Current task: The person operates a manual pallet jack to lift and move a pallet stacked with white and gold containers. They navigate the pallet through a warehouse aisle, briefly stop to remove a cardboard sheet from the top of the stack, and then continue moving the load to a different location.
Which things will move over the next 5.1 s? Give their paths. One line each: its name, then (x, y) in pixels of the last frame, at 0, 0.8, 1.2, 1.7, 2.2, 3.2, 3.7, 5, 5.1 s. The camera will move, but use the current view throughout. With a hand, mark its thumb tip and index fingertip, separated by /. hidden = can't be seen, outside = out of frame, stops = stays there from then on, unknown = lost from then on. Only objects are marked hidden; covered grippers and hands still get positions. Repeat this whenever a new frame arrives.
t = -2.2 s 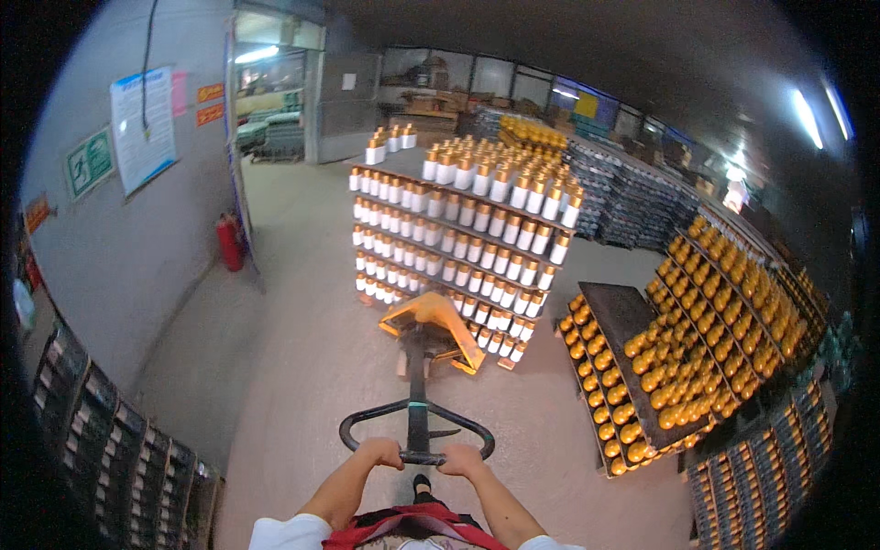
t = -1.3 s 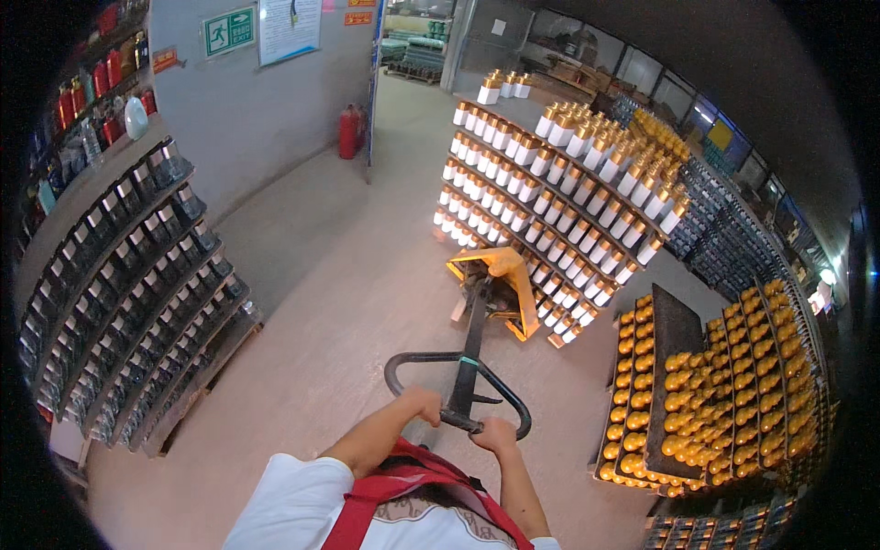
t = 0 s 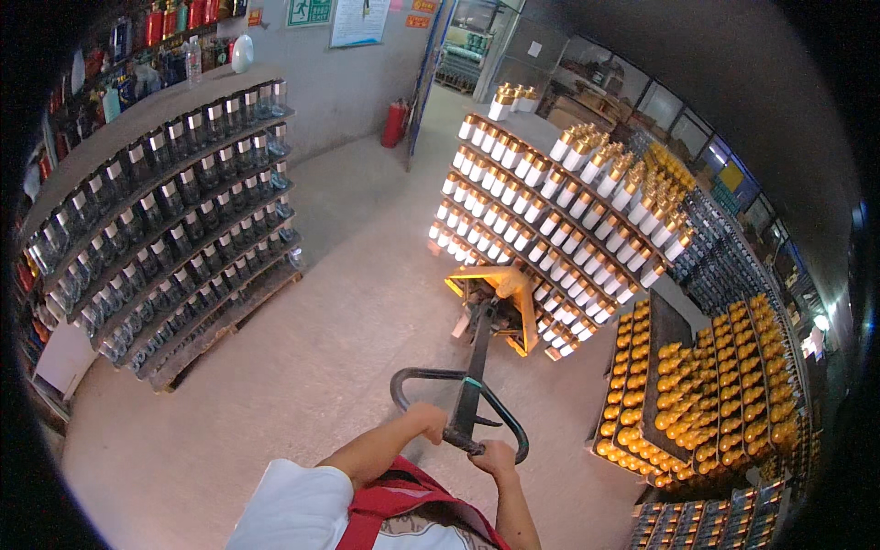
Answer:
yellow manual pallet jack: (485, 313) (455, 374) (432, 436) (419, 486) (410, 544) outside outside hidden hidden
pallet stacked with white and gold bottles: (553, 227) (526, 250) (517, 304) (506, 337) (510, 420) outside hidden hidden hidden
left hand: (430, 440)/(428, 434) (395, 505)/(395, 498) outside/(405, 547) outside outside unknown
right hand: (472, 454)/(480, 452) (440, 520)/(451, 515) outside outside outside unknown

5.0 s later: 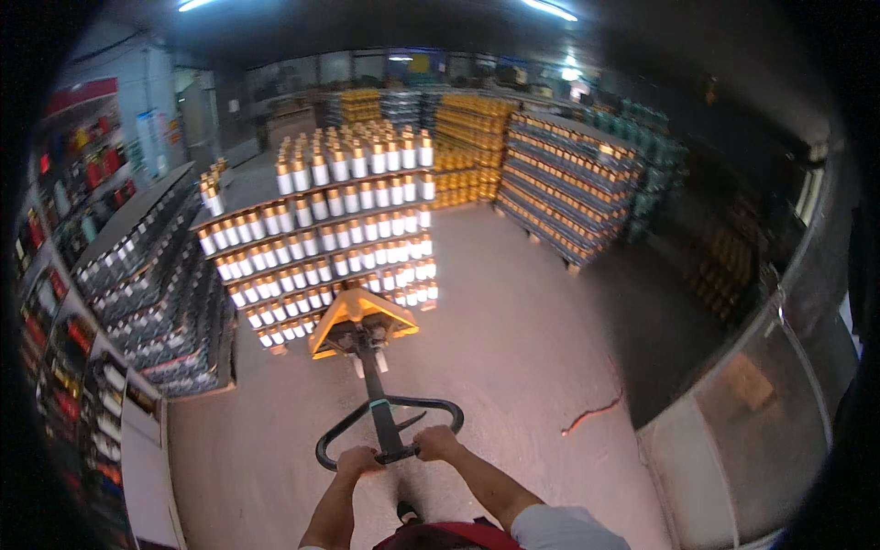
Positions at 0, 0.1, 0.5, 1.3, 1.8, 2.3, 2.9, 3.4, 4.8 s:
yellow manual pallet jack: (364, 341) (365, 346) (379, 394) (505, 543) outside outside hidden hidden hidden
pallet stacked with white and gold bottles: (327, 234) (326, 241) (323, 272) (440, 454) (490, 547) outside hidden hidden hidden
left hand: (384, 469)/(375, 460) (387, 480)/(378, 472) (415, 520)/(405, 509) outside outside unknown
right hand: (424, 452)/(423, 448) (428, 461)/(429, 457) (457, 499)/(456, 493) outside outside outside unknown

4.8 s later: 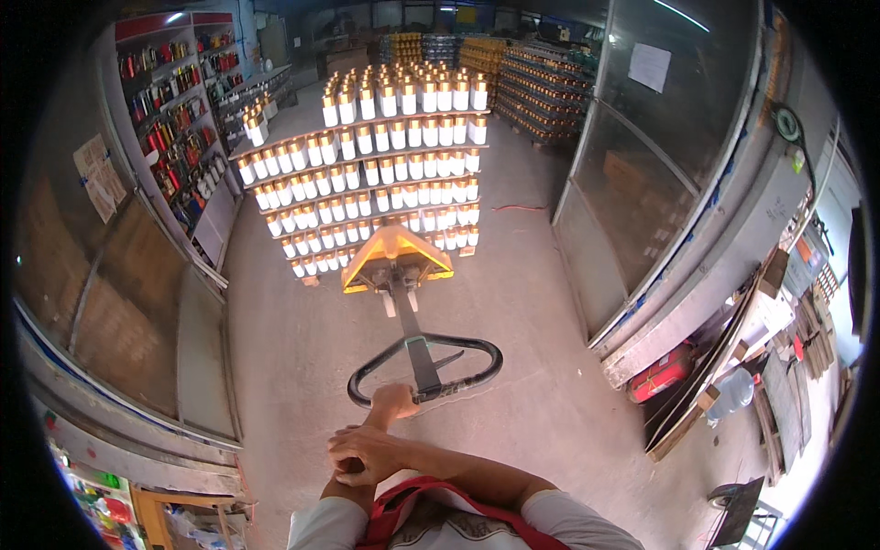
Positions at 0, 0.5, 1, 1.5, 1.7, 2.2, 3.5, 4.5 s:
yellow manual pallet jack: (397, 282) (390, 326) (419, 382) (445, 449) (446, 473) (481, 527) outside hidden
pallet stacked with white and gold bottles: (371, 172) (359, 207) (377, 256) (397, 318) (382, 352) (423, 445) outside hidden
left hand: (413, 405)/(410, 399) (410, 454)/(410, 448) (462, 500)/(460, 490) (505, 549)/(504, 540) outside outside outside unknown
right hand: (346, 475)/(346, 468) (335, 546)/(330, 539) outside (544, 532)/(548, 513) (558, 544)/(559, 527) outside outside unknown

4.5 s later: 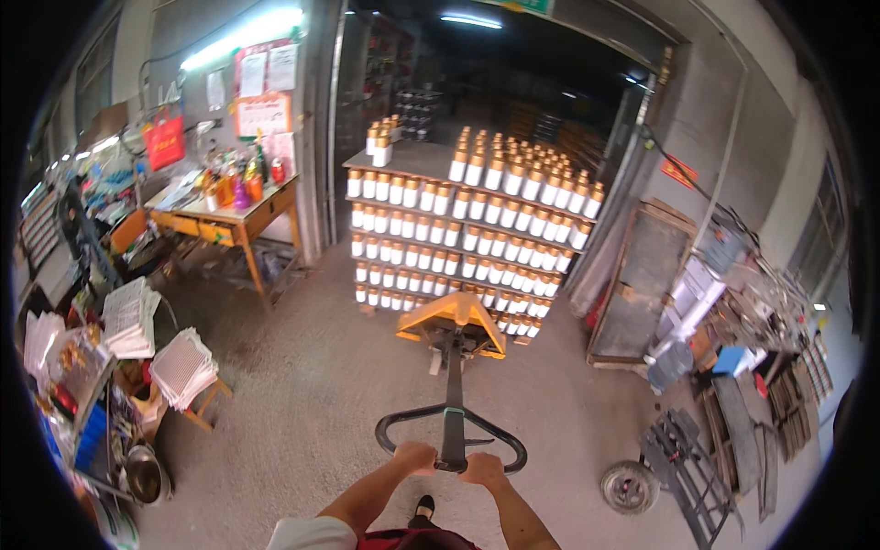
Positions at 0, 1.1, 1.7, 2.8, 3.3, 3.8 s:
yellow manual pallet jack: (454, 346) (452, 466) outside hidden hidden hidden
pallet stacked with white and gold bottles: (465, 231) (499, 305) (302, 517) hidden hidden hidden
left hand: (425, 467)/(426, 462) outside/(343, 543) outside unknown
right hand: (459, 471)/(468, 467) outside unknown

